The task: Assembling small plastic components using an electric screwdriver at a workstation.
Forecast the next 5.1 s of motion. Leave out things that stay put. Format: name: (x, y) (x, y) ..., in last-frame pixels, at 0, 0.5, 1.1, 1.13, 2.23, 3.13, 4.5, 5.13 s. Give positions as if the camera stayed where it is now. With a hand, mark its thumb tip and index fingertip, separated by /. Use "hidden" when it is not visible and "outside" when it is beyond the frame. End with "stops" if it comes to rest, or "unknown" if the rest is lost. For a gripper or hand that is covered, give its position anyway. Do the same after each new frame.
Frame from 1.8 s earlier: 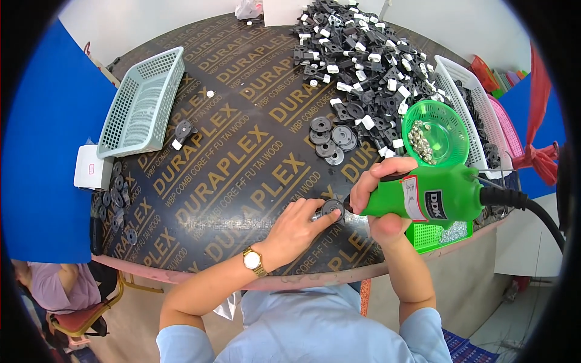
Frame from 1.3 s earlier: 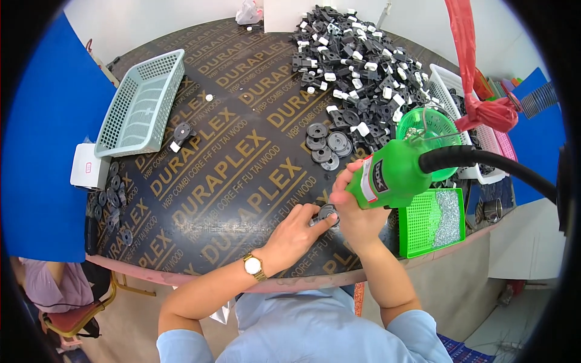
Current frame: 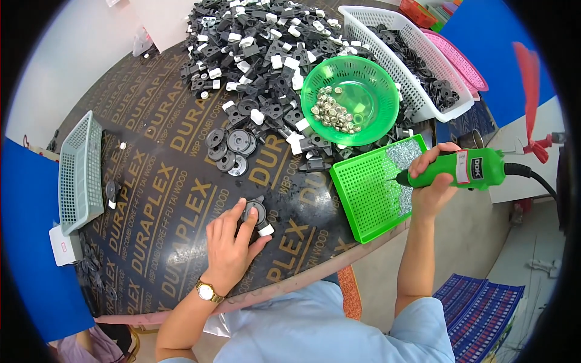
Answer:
green electric screwdriver: (454, 170) (460, 166) (291, 175) (289, 174) (462, 166) hidden (363, 205) (330, 217)
left hand: (263, 239)/(256, 211) (264, 238)/(258, 212) (269, 238)/(262, 209) (269, 238)/(263, 209) (262, 231)/(258, 219) (256, 234)/(247, 224) (279, 243)/(272, 224) (269, 241)/(260, 229)
right hand: (452, 179)/(443, 144) (462, 174)/(448, 139) (263, 238)/(252, 148) (260, 238)/(251, 149) (475, 187)/(449, 138) unknown

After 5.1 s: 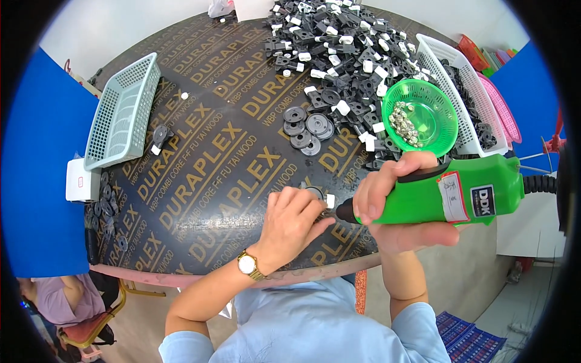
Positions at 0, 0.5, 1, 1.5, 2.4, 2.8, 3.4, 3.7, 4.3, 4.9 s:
green electric screwdriver: (436, 193) (404, 181) (379, 168) (485, 189) (488, 194) (490, 191) (486, 195) (493, 198) (495, 196) (486, 185)
black round plastic assembly with white tab: (313, 198) (314, 200) (315, 203) (254, 242) hidden hidden hidden hidden hidden hidden
left hand: (325, 224)/(323, 209) (319, 215)/(314, 182) (322, 214)/(315, 185) (258, 256)/(255, 237) (169, 284)/(168, 282) (98, 268)/(100, 268) (181, 166)/(179, 158) (303, 196)/(306, 185) (404, 206)/(413, 196) (222, 193)/(223, 184)
right hand: (461, 249)/(398, 158) (400, 244)/(356, 151) (314, 203)/(336, 154) (479, 203)/(472, 158) (483, 198)/(482, 172) (488, 197)/(483, 171) (481, 200)/(480, 176) (490, 204)/(486, 176) (497, 208)/(490, 175) (482, 192)/(477, 166)

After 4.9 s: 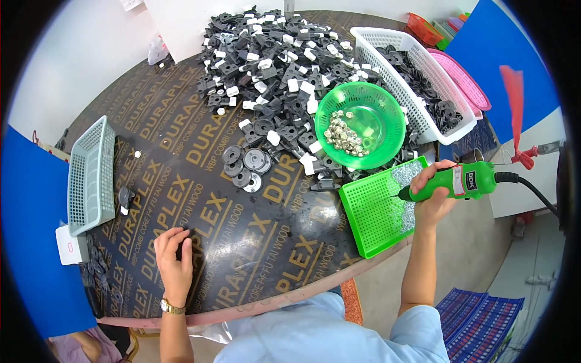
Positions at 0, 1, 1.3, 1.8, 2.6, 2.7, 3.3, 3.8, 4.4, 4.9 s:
green electric screwdriver: (450, 182) (438, 204) (346, 212) (321, 220) (437, 207) (455, 203) (454, 198) (455, 197) (349, 230) (328, 203)
black round plastic assembly with white tab: (125, 198) (182, 200) (272, 235) (270, 234) (272, 236) (272, 236) (280, 239) stops
left hand: (187, 242)/(186, 235) (198, 216)/(192, 198) (282, 252)/(281, 235) (271, 247)/(281, 233) (274, 258)/(281, 233) (276, 258)/(281, 232) (283, 260)/(285, 230) (285, 258)/(286, 231) (290, 258)/(288, 230) (291, 257)/(288, 230)
right hand: (444, 194)/(439, 161) (464, 228)/(428, 167) (343, 257)/(314, 179) (290, 264)/(286, 194) (426, 234)/(417, 174) (454, 222)/(442, 175) (453, 212)/(445, 176) (453, 204)/(448, 175) (333, 275)/(315, 190) (276, 246)/(289, 188)

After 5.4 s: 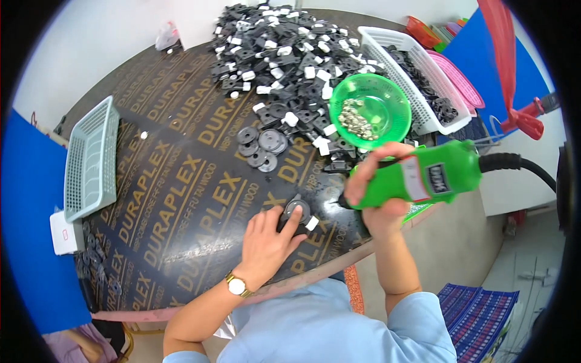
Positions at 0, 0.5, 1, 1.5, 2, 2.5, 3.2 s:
green electric screwdriver: (416, 178) (460, 179) (455, 183) (450, 196) (375, 199) (372, 196) (351, 183)
black round plastic assembly with white tab: (298, 213) (287, 218) (286, 217) (293, 219) stops
left hand: (299, 239)/(300, 214) (294, 231)/(290, 223) (291, 231)/(287, 221) (299, 233)/(295, 205) (300, 232)/(295, 206) stops
right hand: (400, 213)/(380, 148) (466, 188)/(451, 162) (453, 192)/(446, 165) (471, 226)/(438, 162) (377, 248)/(340, 170) (373, 243)/(340, 168) (316, 222)/(320, 163)

